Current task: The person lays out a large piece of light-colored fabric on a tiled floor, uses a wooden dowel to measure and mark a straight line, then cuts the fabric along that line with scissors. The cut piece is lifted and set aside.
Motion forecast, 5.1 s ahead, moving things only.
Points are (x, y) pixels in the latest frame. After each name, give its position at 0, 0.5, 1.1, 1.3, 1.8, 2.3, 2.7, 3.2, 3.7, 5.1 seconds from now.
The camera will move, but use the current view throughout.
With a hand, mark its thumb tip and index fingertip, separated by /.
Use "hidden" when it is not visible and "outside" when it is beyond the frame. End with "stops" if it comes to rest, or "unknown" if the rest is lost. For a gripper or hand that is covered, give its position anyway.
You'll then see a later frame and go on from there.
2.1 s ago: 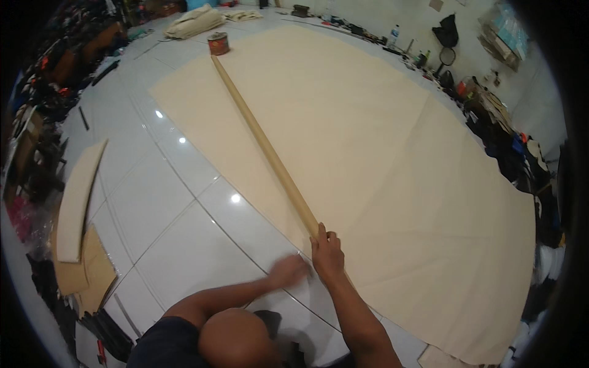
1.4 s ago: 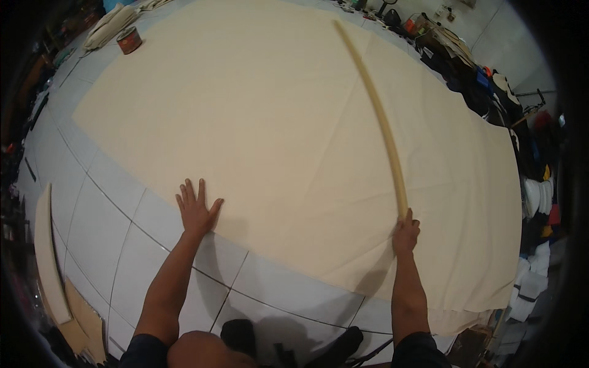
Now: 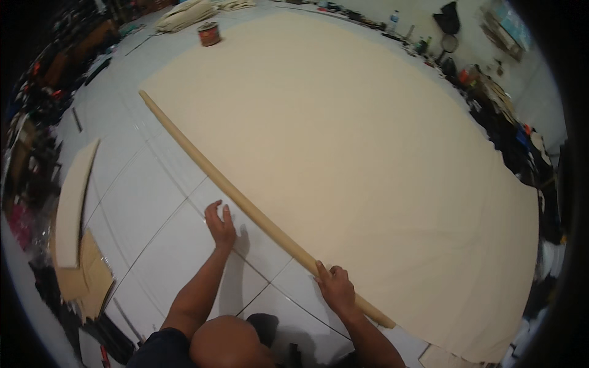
long tan dowel-like tube: (247, 206) (419, 180) (431, 176) (371, 152) (376, 84) (341, 70) (356, 51) (361, 98) (467, 197) (189, 193)
left hand: (229, 207)/(222, 201) (285, 202)/(269, 179) (326, 175)/(311, 152) (334, 157)/(316, 139) (336, 167)/(318, 150) (336, 178)/(317, 162) unknown
right hand: (319, 280)/(322, 262) (411, 253)/(422, 243) (425, 255)/(434, 243) (393, 210)/(397, 195) (410, 143)/(411, 132) (388, 114)/(386, 104) (373, 77)/(374, 72) (410, 179)/(412, 166) (438, 284)/(450, 278) (249, 252)/(246, 233)

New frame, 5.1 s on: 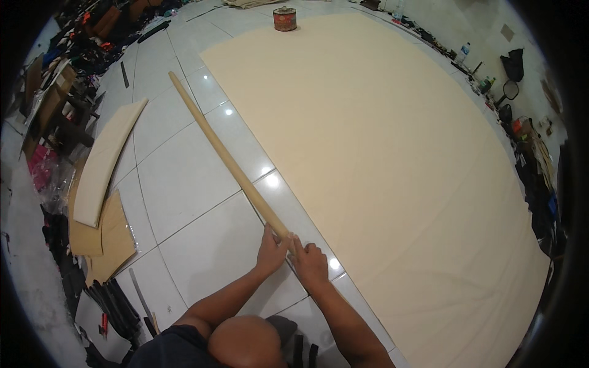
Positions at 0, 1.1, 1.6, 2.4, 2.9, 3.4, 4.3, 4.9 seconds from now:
long tan dowel-like tube: (247, 186) (235, 197) stops
left hand: (291, 237)/(273, 223) (364, 261)/(378, 241) (385, 282)/(391, 257) (381, 286)/(388, 261) (385, 292)/(395, 271) (384, 334)/(396, 331) (386, 335)/(391, 334) (388, 337)/(391, 335)
right hand: (295, 259)/(298, 239) (406, 337)/(422, 334) (438, 290)/(453, 283) (452, 281)/(463, 279) (454, 322)/(463, 321) outside outside outside

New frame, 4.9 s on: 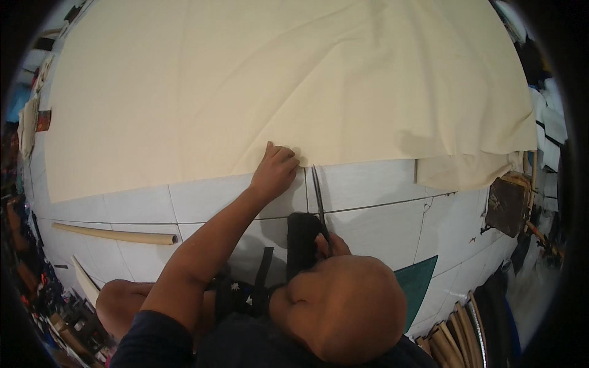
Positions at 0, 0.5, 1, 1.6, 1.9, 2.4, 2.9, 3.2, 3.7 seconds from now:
large black scissors: (321, 213) (312, 199) (310, 192) (310, 175) (309, 175) (305, 156) (301, 141) (300, 122) (297, 108)
left hand: (294, 170)/(296, 164) (297, 169)/(299, 164) (298, 168)/(299, 165) (298, 169)/(300, 166) (296, 170)/(298, 167) (293, 169)/(294, 167) (292, 181)/(293, 166) (295, 186)/(294, 165) (291, 190)/(293, 165)
right hand: (317, 238)/(318, 240) (301, 220)/(303, 230) (300, 215)/(304, 225) (300, 198)/(307, 212) (298, 196)/(304, 211) (296, 176)/(302, 194) (293, 164)/(300, 181) (296, 143)/(302, 163) (294, 125)/(298, 146)

